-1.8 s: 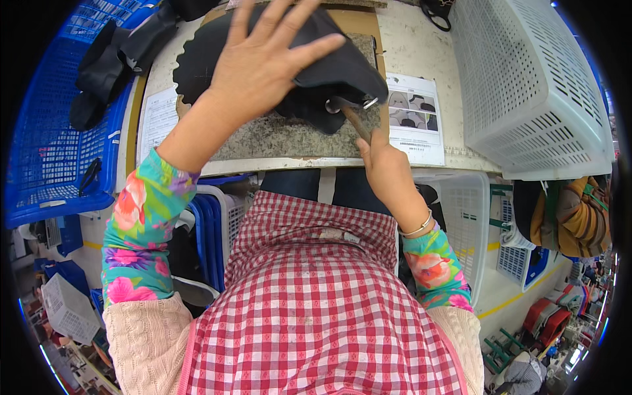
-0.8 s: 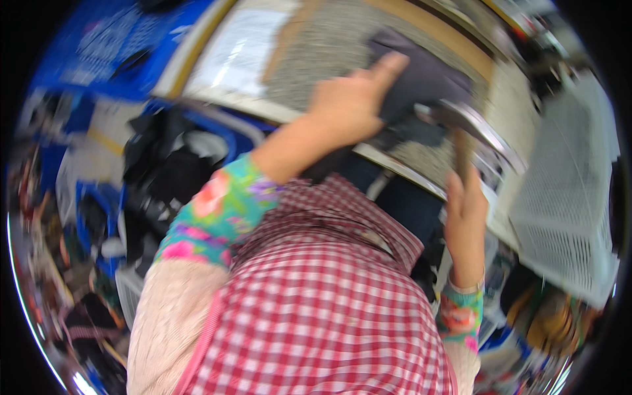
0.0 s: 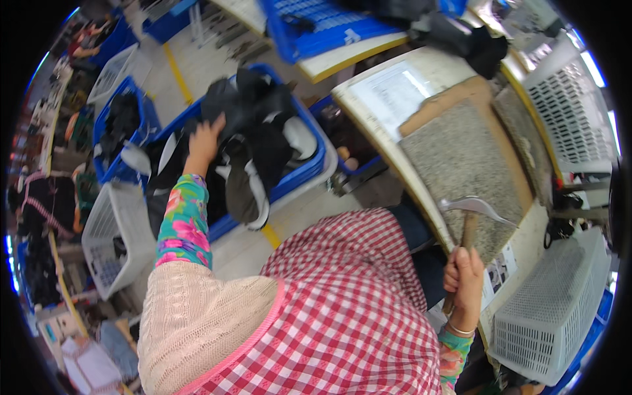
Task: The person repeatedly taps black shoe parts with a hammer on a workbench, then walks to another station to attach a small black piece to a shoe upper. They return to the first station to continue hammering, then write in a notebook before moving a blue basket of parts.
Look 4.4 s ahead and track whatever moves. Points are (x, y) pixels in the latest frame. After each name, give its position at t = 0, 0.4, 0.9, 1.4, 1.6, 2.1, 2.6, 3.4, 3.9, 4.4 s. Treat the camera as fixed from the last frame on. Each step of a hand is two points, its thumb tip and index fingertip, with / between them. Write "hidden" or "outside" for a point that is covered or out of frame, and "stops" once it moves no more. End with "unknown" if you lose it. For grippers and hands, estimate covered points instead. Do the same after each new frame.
wooden-handled hammer: (470, 225) (491, 233) (478, 233) (482, 237) (481, 235) (495, 228) (486, 223) (479, 240) (506, 228) (480, 227)
black leather shoe upper: (439, 32) (439, 32) (429, 21) (482, 80) (496, 188) (502, 208) (506, 210) (490, 202) (495, 181) (496, 185)
left hand: (211, 140)/(226, 113) (350, 49)/(351, 46) (456, 34)/(462, 19) (420, 51)/(453, 39) (459, 147)/(496, 154) (504, 186)/(512, 186) (514, 190)/(513, 183) (466, 178)/(474, 151) (527, 204)/(526, 181) (491, 160)/(525, 179)
right hand: (461, 247)/(456, 262) (483, 246)/(475, 257) (470, 247)/(467, 258) (471, 250)/(469, 252) (470, 254)/(474, 259) (484, 254)/(488, 262) (479, 237)/(484, 246) (471, 254)/(473, 263) (494, 249)/(495, 258) (471, 245)/(474, 254)

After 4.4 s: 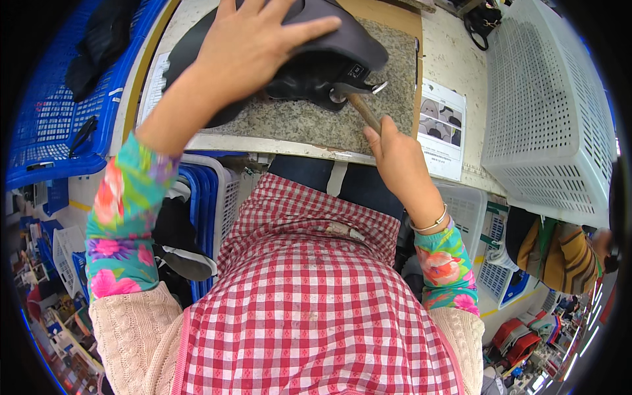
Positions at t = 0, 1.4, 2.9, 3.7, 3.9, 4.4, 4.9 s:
wooden-handled hammer: (359, 105) (333, 93) (351, 92) (339, 104) (328, 98) (327, 86) (331, 97)
black leather shoe upper: (301, 59) (278, 71) hidden hidden hidden hidden hidden
black leather shoe upper: (107, 30) (107, 30) (107, 30) (302, 51) (317, 65) (312, 82) (324, 70)
left hand: (280, 41)/(334, 11) (269, 87)/(272, 39) (118, 86)/(102, 66) (232, 50)/(270, 25) (271, 51)/(297, 32) (315, 43)/(295, 35) (303, 45)/(298, 40)
right hand: (366, 133)/(383, 136) (351, 121)/(366, 119) (360, 110)/(371, 110) (342, 131)/(351, 117) (343, 126)/(363, 129) (326, 116)/(349, 112) (345, 123)/(366, 123)

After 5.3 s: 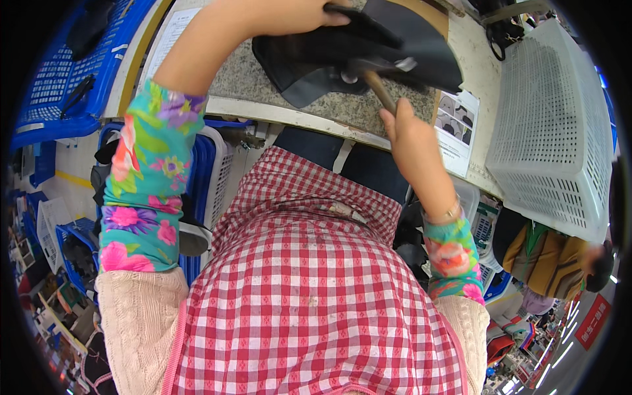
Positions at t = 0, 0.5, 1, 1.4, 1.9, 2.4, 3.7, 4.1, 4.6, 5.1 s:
wooden-handled hammer: (377, 85) (415, 120) (403, 96) (404, 97) (430, 99) (423, 95) (345, 99) (369, 80) (367, 97) (360, 103)
black leather shoe upper: (355, 54) outside (355, 59) (402, 59) (370, 61) (362, 60) (116, 257) (94, 265) hidden hidden
black leather shoe upper: (89, 30) (89, 30) (89, 30) (89, 30) (89, 30) (89, 30) (89, 30) (89, 30) (100, 11) (336, 12)
right hand: (380, 116)/(399, 119) (412, 157)/(425, 155) (405, 122)/(419, 126) (399, 124)/(413, 130) (422, 126)/(437, 134) (419, 127)/(436, 134) (355, 128)/(372, 126) (380, 100)/(391, 91) (378, 118)/(385, 100) (357, 120)/(368, 103)

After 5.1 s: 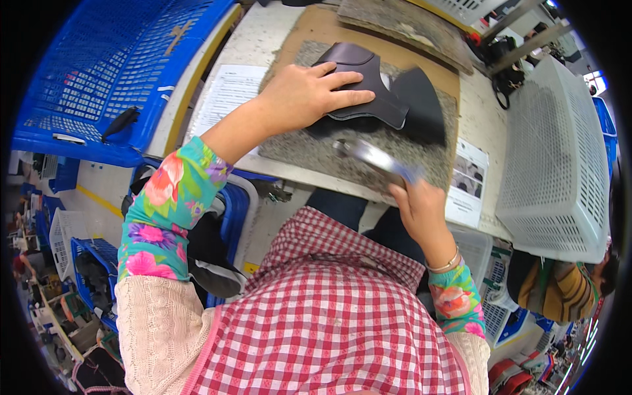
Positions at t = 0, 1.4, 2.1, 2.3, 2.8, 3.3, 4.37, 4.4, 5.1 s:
wooden-handled hammer: (390, 173) (402, 142) (421, 153) (412, 169) (410, 164) (381, 155) (359, 176) (364, 173) (396, 142)
black leather shoe upper: (375, 97) (374, 88) (365, 145) (380, 142) (395, 132) (369, 129) (143, 292) (143, 292) hidden
left hand: (328, 92)/(372, 92) (318, 93)/(310, 47) (428, 116)/(421, 94) (359, 147)/(409, 103) (359, 143)/(386, 105) (344, 129)/(359, 94) (160, 264)/(137, 255) (168, 260)/(145, 252) outside
right hand: (388, 188)/(396, 173) (403, 161)/(416, 160) (425, 179)/(438, 184) (411, 192)/(424, 196) (409, 186)/(421, 191) (388, 175)/(406, 178) (378, 196)/(384, 204) (380, 194)/(387, 200) (406, 164)/(414, 148)

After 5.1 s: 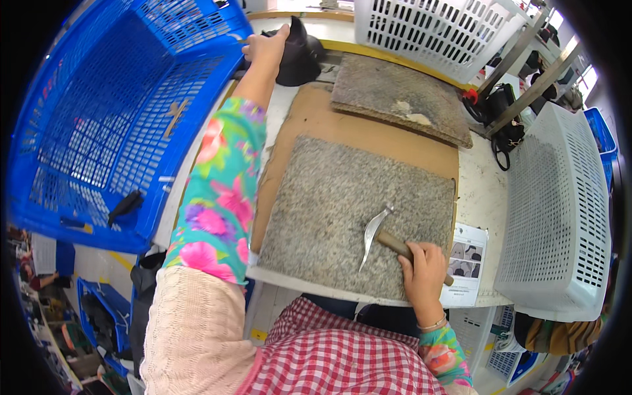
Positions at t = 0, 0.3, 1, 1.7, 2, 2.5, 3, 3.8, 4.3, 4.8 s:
wooden-handled hammer: (391, 242) (390, 241) (403, 248) (403, 248) (403, 248) (403, 248) hidden hidden hidden hidden
black leather shoe upper with gray lining: (296, 57) (282, 61) (394, 162) (489, 53) (533, 56) hidden hidden hidden hidden hidden
left hand: (287, 29)/(256, 40) (254, 82)/(254, 66) (243, 177)/(257, 140) (349, 21)/(347, 25) (423, 27)/(414, 33) (585, 185)/(573, 178) unknown
right hand: (402, 259)/(410, 245) (401, 258)/(410, 245) (381, 279)/(388, 268) (385, 299)/(380, 290) (431, 352)/(429, 344) outside/(384, 394) unknown

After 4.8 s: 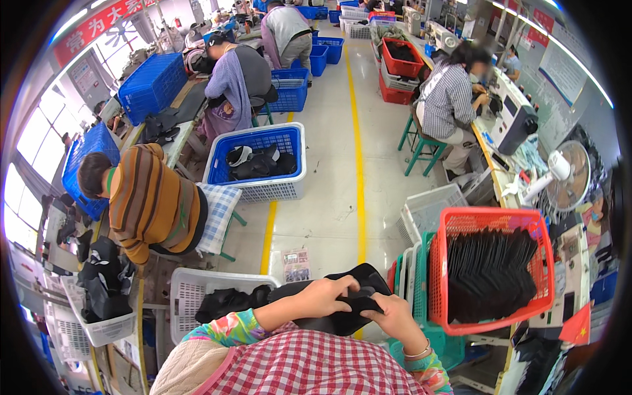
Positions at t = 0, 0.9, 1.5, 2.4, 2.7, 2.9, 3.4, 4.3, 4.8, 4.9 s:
black leather shoe upper with gray lining: (341, 301) (360, 107) (334, 58) (310, 32) (302, 30) (298, 28) (284, 30) (280, 31) (269, 32) (265, 33)
left hand: (349, 308)/(349, 298) (357, 113)/(357, 111) (330, 64)/(327, 64) (307, 37)/(305, 37) (299, 36)/(298, 37) (296, 34)/(295, 34) (284, 35)/(283, 36) (286, 35)/(286, 37) (255, 43)/(253, 45) (246, 46)/(244, 47)
right hand: (361, 314)/(370, 304) (370, 106)/(377, 103) (342, 54)/(344, 52) (316, 28)/(316, 27) (306, 26)/(305, 25) (301, 23)/(301, 22) (286, 26)/(285, 26) (281, 29)/(280, 29) (272, 29)/(270, 29) (269, 30)/(267, 30)

